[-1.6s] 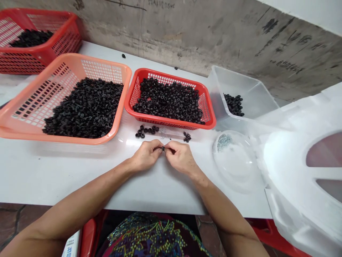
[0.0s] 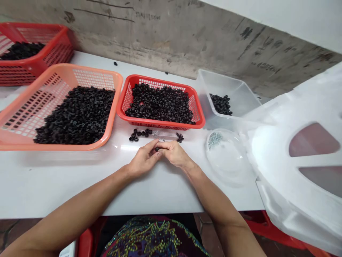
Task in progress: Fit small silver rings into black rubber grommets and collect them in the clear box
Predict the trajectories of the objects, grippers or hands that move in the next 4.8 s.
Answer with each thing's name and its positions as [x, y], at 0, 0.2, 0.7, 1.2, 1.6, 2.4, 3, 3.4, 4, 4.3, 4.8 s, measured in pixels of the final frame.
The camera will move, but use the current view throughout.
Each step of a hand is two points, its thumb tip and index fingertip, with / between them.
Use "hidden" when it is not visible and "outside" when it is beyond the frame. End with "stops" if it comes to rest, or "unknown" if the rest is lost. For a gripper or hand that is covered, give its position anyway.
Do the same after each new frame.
black rubber grommet: [158, 149] [173, 136] hidden hidden hidden hidden hidden hidden hidden hidden hidden
black rubber grommet: hidden hidden hidden hidden [137, 136] [142, 137] [151, 143] [154, 145] stops
left hand: [160, 153]/[160, 140] [155, 149]/[155, 135] [138, 134]/[136, 129] [140, 143]/[137, 129] [136, 142]/[139, 131] [145, 140]/[148, 135] [154, 145]/[154, 140] [156, 147]/[156, 142] stops
right hand: [158, 152]/[149, 151] [176, 138]/[170, 130] [213, 116]/[213, 109] [184, 137]/[179, 133] [182, 137]/[179, 133] [181, 135]/[178, 133] [164, 140]/[163, 139] [163, 143]/[161, 142] [162, 144]/[158, 142] [160, 146]/[155, 143] [164, 146]/[157, 144]

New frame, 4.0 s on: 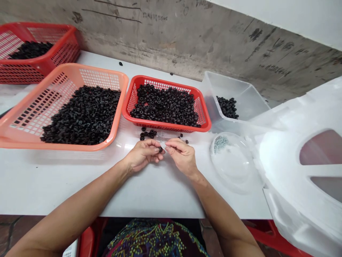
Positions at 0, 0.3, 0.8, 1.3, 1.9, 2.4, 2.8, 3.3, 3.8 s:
left hand: [162, 150]/[161, 147] [161, 150]/[160, 145] [161, 151]/[160, 145] [162, 151]/[160, 145] [164, 152]/[163, 148] [161, 154]/[164, 152] [159, 155]/[165, 155] [159, 156]/[163, 157] [161, 152]/[166, 151]
right hand: [167, 146]/[164, 145] [166, 148]/[160, 146] [170, 149]/[162, 146] [169, 150]/[168, 144] [169, 152]/[167, 150] [169, 152]/[163, 153] [170, 154]/[166, 157] [165, 156]/[164, 158] [163, 155]/[158, 148]

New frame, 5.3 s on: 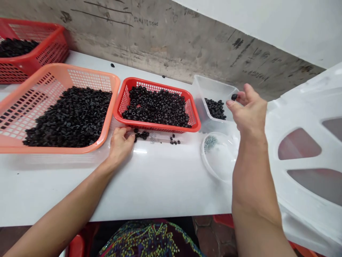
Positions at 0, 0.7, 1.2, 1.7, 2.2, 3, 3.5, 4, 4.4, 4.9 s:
black rubber grommet: hidden hidden [141, 138] [149, 145] [147, 145] [146, 144] [149, 147] stops
small black insert: hidden hidden [179, 138] [163, 147] hidden hidden hidden hidden hidden [159, 147]
left hand: [133, 134]/[132, 130] [134, 140]/[133, 136] [143, 140]/[144, 135] [150, 145]/[151, 141] [149, 145]/[148, 141] [149, 145]/[148, 140] [152, 150]/[151, 144] [153, 154]/[155, 150] [154, 155]/[155, 150] [153, 151]/[152, 145]
right hand: [227, 102]/[241, 87] [180, 143]/[177, 136] [179, 140]/[178, 137] [167, 147]/[162, 146] [165, 143]/[158, 142] [161, 142]/[158, 143] [158, 148]/[154, 148] [157, 150]/[154, 151] [155, 150]/[154, 150] [161, 147]/[159, 143]

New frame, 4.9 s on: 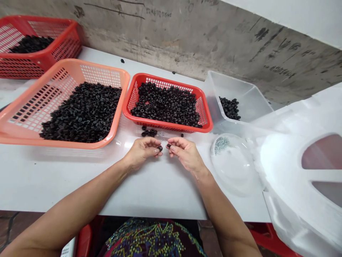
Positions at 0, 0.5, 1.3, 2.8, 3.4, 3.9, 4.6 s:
left hand: [162, 151]/[161, 144] [163, 151]/[162, 147] [158, 152]/[164, 151] [164, 159]/[170, 150] [149, 141]/[153, 135] [144, 137]/[143, 129] [150, 136]/[149, 132]
right hand: [170, 146]/[168, 142] [169, 149]/[166, 146] [168, 152]/[163, 155] [167, 156]/[160, 148] [167, 150]/[163, 144] unknown

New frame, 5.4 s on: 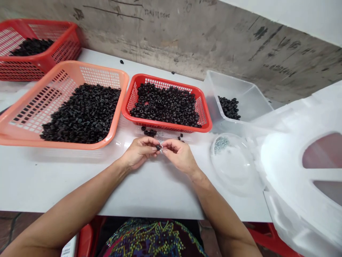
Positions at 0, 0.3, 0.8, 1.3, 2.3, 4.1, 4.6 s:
small black insert: hidden hidden hidden [185, 140] [166, 149] hidden hidden
right hand: [164, 150]/[161, 146] [162, 152]/[161, 146] [192, 139]/[188, 138] [186, 142]/[182, 141] [167, 151]/[165, 150] unknown

